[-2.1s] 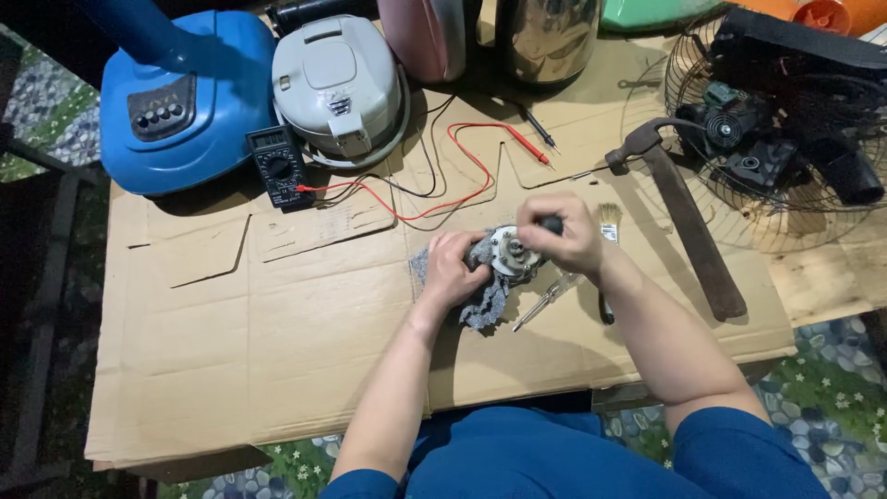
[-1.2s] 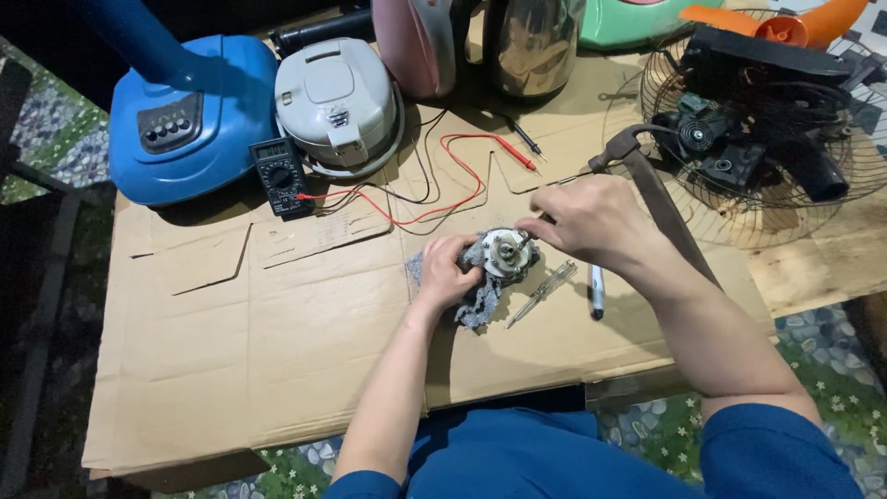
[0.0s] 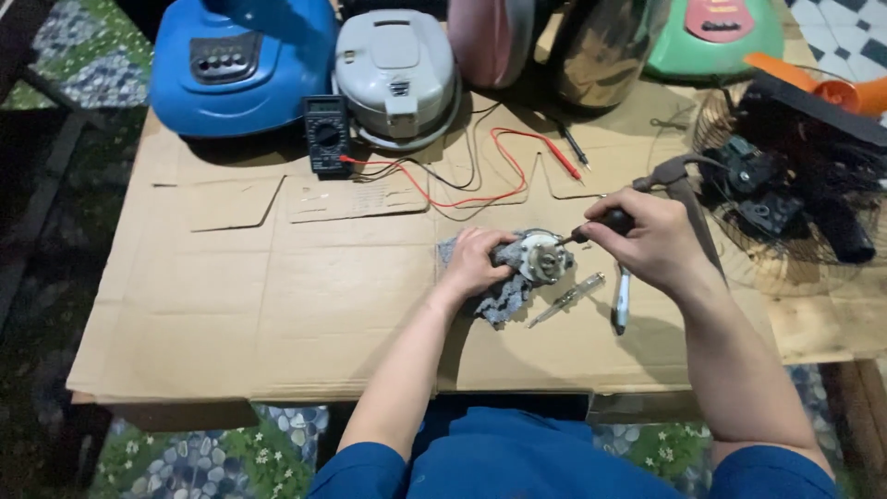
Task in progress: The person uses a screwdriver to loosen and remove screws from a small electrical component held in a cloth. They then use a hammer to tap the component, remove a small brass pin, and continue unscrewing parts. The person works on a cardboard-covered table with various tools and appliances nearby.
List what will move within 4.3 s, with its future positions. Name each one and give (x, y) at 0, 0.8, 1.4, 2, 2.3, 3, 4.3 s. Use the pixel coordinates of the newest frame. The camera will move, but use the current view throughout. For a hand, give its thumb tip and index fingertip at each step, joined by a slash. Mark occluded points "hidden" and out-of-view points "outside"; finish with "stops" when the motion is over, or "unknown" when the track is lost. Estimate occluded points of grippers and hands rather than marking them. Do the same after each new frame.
black-handled screwdriver: (596, 229) (565, 249) hidden hidden hidden (561, 230) (597, 230)
small electric motor: (539, 259) (539, 259) (535, 258) (532, 256) (532, 256) (542, 258) (535, 238)
right hand: (581, 227)/(584, 212) (557, 257)/(557, 252) (548, 263)/(555, 269) (545, 266)/(554, 271) (548, 267)/(553, 271) (553, 239)/(587, 229) (594, 237)/(596, 219)

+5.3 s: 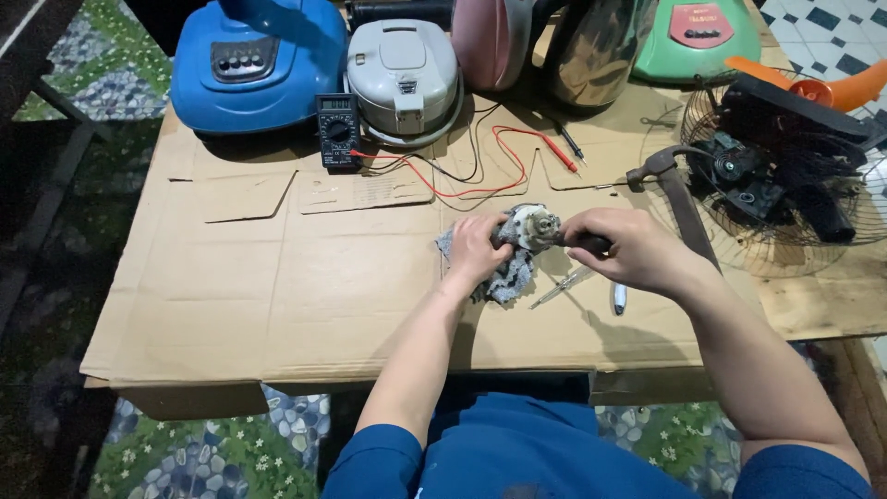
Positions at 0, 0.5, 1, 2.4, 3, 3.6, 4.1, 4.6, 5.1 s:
black-handled screwdriver: (579, 241) (573, 239) (559, 245) (591, 240) (591, 229) (608, 243) (586, 238) (596, 245) (593, 245)
right hand: (571, 248)/(568, 242) (563, 248)/(561, 240) (553, 255)/(554, 245) (581, 241)/(583, 227) (577, 231)/(578, 216) (601, 237)/(616, 226) (575, 241)/(582, 236) (595, 253)/(613, 235) (598, 260)/(599, 240)

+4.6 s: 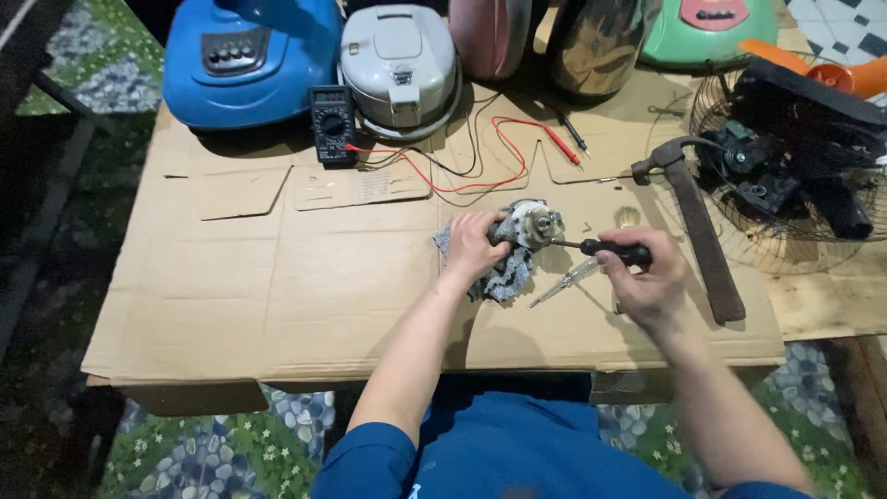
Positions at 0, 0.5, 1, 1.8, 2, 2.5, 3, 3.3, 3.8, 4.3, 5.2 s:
black-handled screwdriver: (601, 248) (598, 247) (607, 249) (615, 252) (626, 248) (605, 238) (594, 250) (594, 251) (609, 195) (591, 223) (570, 191)
right hand: (600, 256)/(619, 238) (604, 262)/(605, 242) (610, 253)/(635, 240) (607, 257)/(631, 242) (622, 253)/(642, 244) (609, 255)/(604, 249) (610, 272)/(593, 266) (587, 261)/(593, 262) (598, 186)/(604, 181) (577, 231)/(574, 217) (557, 186)/(560, 175)

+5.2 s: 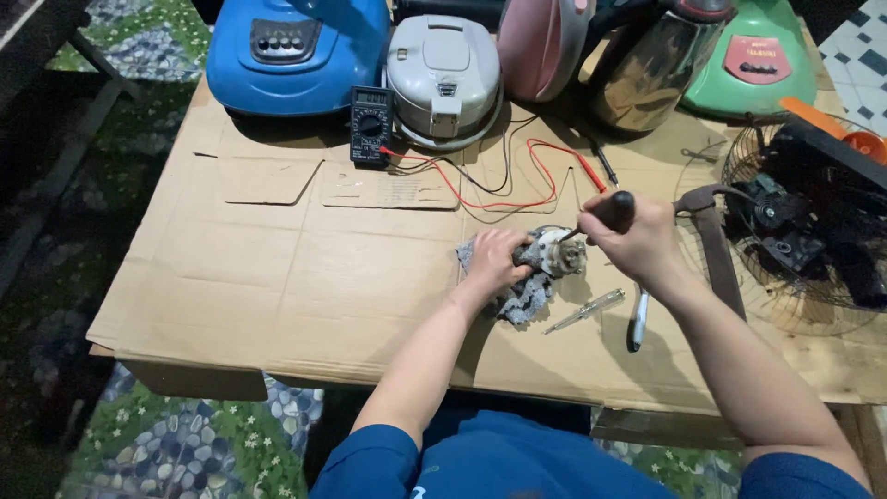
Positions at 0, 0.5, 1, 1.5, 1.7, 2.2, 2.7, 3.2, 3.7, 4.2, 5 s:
black-handled screwdriver: (597, 220) (607, 261) (590, 235) (595, 216) (624, 223) (679, 306) (693, 297) (708, 296) stops
left hand: (529, 273)/(529, 242) (529, 268)/(530, 237) (530, 269)/(529, 238) (525, 270)/(527, 239) (531, 270)/(530, 240) (529, 254)/(535, 225) stops
right hand: (585, 214)/(589, 204) (592, 263)/(592, 235) (566, 235)/(575, 231) (578, 199)/(578, 212) (616, 204)/(614, 213) (662, 305)/(662, 298) (666, 304)/(676, 295) (704, 303)/(716, 291) (698, 306)/(705, 299) stops

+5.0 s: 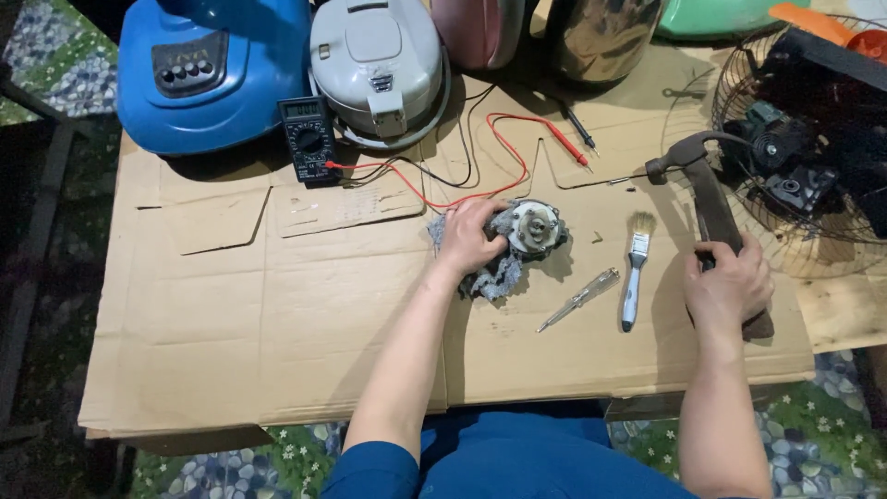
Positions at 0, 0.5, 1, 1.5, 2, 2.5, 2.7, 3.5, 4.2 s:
small electric motor: (532, 229) (531, 225) (536, 222) (540, 225) (528, 222) (523, 221) (519, 217) (516, 217) (538, 216)
gray cloth rag: (491, 273) (487, 271) (490, 266) (496, 270) (477, 261) (461, 231) (455, 222) (489, 221) (480, 229)
left hand: (499, 239)/(507, 207) (497, 236)/(505, 206) (499, 235)/(510, 198) (508, 243)/(519, 201) (497, 234)/(504, 230) (501, 226)/(511, 212) (486, 227)/(495, 208) (498, 240)/(476, 226) (463, 236)/(457, 202)
right hand: (695, 260)/(699, 251) (692, 256)/(697, 243) (688, 293)/(714, 268) (699, 286)/(715, 265) (695, 285)/(712, 261) (685, 279)/(700, 252) (687, 276)/(705, 249) stops

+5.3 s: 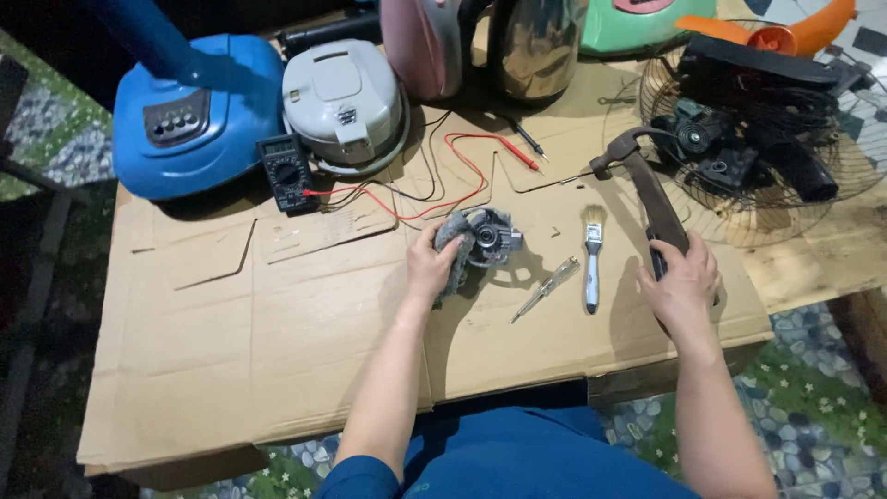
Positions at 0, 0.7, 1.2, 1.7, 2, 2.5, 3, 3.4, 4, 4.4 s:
gray cloth rag: (452, 249) (457, 262) (456, 256) (462, 258) (456, 258) (479, 287) stops
claw hammer: (661, 215) (647, 223) (609, 264) (540, 268) (545, 259) (540, 260) (541, 263) (548, 259) (540, 262) (549, 262)
left hand: (459, 238)/(451, 222) (472, 238)/(466, 241) (466, 226)/(454, 242) (454, 225)/(459, 229) (454, 232)/(450, 215) (476, 238)/(477, 214) (484, 238)/(477, 217) (487, 250)/(481, 228) stops
right hand: (640, 266)/(653, 245) (627, 213)/(639, 194) (589, 265)/(590, 248) (533, 282)/(538, 243) (538, 271)/(546, 239) (536, 277)/(541, 235) (542, 280)/(540, 232) (542, 277)/(547, 235) (539, 277)/(534, 237) (544, 277)/(541, 241)

